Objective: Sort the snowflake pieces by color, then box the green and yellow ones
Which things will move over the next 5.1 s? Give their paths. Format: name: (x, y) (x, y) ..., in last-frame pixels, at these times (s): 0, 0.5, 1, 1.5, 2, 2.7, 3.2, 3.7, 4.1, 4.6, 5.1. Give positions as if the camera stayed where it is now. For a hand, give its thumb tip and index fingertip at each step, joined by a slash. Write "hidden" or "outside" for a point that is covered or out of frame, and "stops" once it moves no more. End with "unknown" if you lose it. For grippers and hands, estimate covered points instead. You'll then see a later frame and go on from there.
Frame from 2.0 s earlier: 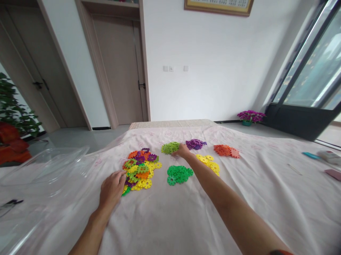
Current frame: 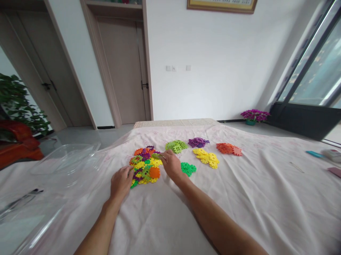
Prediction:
lime green snowflake piece: (156, 157) (180, 150) hidden hidden hidden hidden hidden hidden hidden hidden hidden
orange snowflake piece: (155, 173) (155, 173) (154, 172) (164, 161) (215, 146) (221, 148) (221, 148) (221, 148) (221, 148) hidden hidden
yellow snowflake piece: hidden hidden hidden hidden hidden (155, 170) (156, 168) (181, 150) (201, 151) hidden hidden
left hand: (131, 170)/(133, 168) (131, 170)/(133, 168) (131, 171)/(133, 168) (131, 171)/(133, 168) (132, 171)/(133, 168) (131, 171)/(133, 168) (131, 171)/(133, 168) (131, 170)/(133, 168) (130, 169)/(131, 166) (131, 164)/(130, 162) (130, 164)/(130, 160)
right hand: (160, 157)/(158, 156) (182, 153)/(181, 148) (157, 177)/(155, 165) (163, 160)/(161, 162) (217, 147)/(215, 145) (191, 150)/(188, 149) (157, 171)/(159, 169) (185, 151)/(184, 150) (202, 152)/(201, 149) (163, 164)/(162, 161) (167, 159)/(166, 161)

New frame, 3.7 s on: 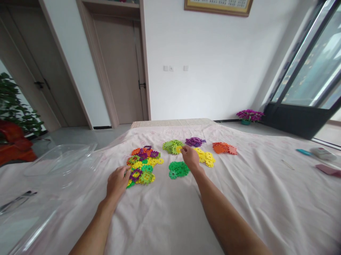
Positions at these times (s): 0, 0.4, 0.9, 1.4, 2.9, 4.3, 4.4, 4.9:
yellow snowflake piece: (178, 149) (198, 150) hidden hidden hidden hidden hidden hidden
yellow snowflake piece: hidden hidden hidden (153, 162) (155, 164) (201, 151) hidden hidden
left hand: (128, 170)/(130, 168) (127, 168)/(128, 165) (128, 164)/(127, 161) stops
right hand: (182, 150)/(181, 149) (199, 151)/(198, 148) (160, 164)/(160, 160) (164, 158)/(163, 160) (155, 169)/(154, 164) (201, 150)/(201, 148) (195, 149)/(194, 147) (146, 182)/(147, 169)

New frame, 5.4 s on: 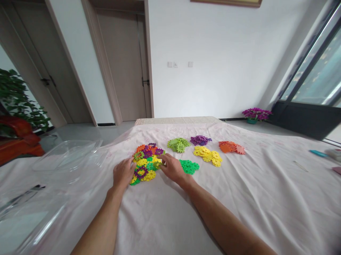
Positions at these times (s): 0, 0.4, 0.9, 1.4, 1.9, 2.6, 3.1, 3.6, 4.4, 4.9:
lime green snowflake piece: (162, 163) (163, 164) (164, 160) (181, 147) (181, 147) hidden hidden hidden hidden hidden
yellow snowflake piece: hidden hidden hidden (159, 160) (161, 160) (174, 151) (209, 150) hidden hidden hidden
green snowflake piece: hidden (153, 167) (153, 167) (153, 167) (153, 167) (153, 167) (153, 167) (153, 167) (163, 164) (179, 163)
right hand: (161, 166)/(158, 159) (162, 170)/(161, 163) (166, 165)/(164, 155) (184, 152)/(185, 145) (166, 162)/(162, 158) (176, 152)/(174, 148) (208, 150)/(208, 144) (167, 161)/(161, 157) (164, 159)/(163, 161) (184, 155)/(183, 157)

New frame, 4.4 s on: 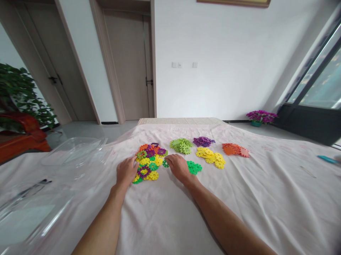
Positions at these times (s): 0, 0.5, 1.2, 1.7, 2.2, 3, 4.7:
green snowflake piece: (166, 164) (181, 164) (182, 163) hidden hidden hidden hidden
green snowflake piece: (153, 166) (153, 166) (153, 166) (156, 168) (177, 160) (182, 161) (182, 161)
purple snowflake piece: (144, 171) (144, 171) (144, 171) (144, 171) (144, 171) (146, 172) (197, 142)
right hand: (167, 159)/(165, 161) (187, 156)/(186, 158) (161, 171)/(151, 166) (159, 169)/(155, 168) (180, 156)/(175, 157) (152, 179)/(145, 172) (196, 144)/(194, 139)

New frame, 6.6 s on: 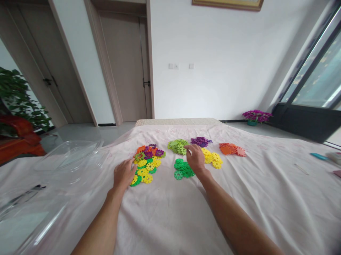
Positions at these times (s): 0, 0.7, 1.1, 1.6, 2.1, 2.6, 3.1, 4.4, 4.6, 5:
yellow snowflake piece: (148, 179) (148, 178) (149, 179) (151, 178) (182, 151) (196, 151) hidden hidden hidden hidden
left hand: (135, 165)/(135, 160) (134, 165)/(135, 159) (134, 165)/(135, 159) (134, 165)/(134, 159) (134, 165)/(135, 160) (135, 163)/(135, 156) (155, 152)/(152, 146) (151, 183)/(142, 162) (152, 177)/(142, 162) (125, 166)/(127, 162)
right hand: (189, 151)/(184, 148) (151, 186)/(151, 186) (148, 188)/(149, 185) (152, 178)/(154, 182) (186, 149)/(183, 147) (199, 149)/(193, 145) (161, 173)/(157, 172) (163, 173)/(161, 172) (163, 174)/(159, 173) (157, 167)/(156, 164)

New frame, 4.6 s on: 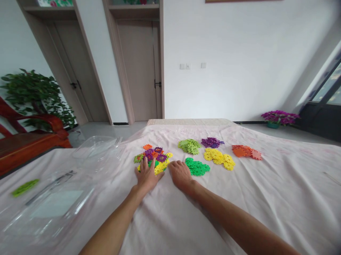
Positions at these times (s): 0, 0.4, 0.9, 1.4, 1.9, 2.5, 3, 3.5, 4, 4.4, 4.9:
yellow snowflake piece: hidden (162, 165) (161, 165) (190, 150) (219, 154) hidden hidden hidden hidden hidden hidden
yellow snowflake piece: hidden hidden hidden hidden hidden (163, 164) (161, 165) (159, 166) (162, 165) (163, 163) (201, 145)
left hand: (163, 172)/(154, 159) (139, 161)/(141, 157) (142, 163)/(141, 158) stops
right hand: (173, 170)/(170, 169) (168, 164)/(167, 161) (162, 167)/(163, 168) (193, 150)/(192, 149) (219, 151)/(220, 149) (167, 167)/(165, 162) (161, 168)/(162, 165) (159, 170)/(159, 166) (164, 164)/(164, 165) (162, 170)/(161, 172) (204, 149)/(203, 148)

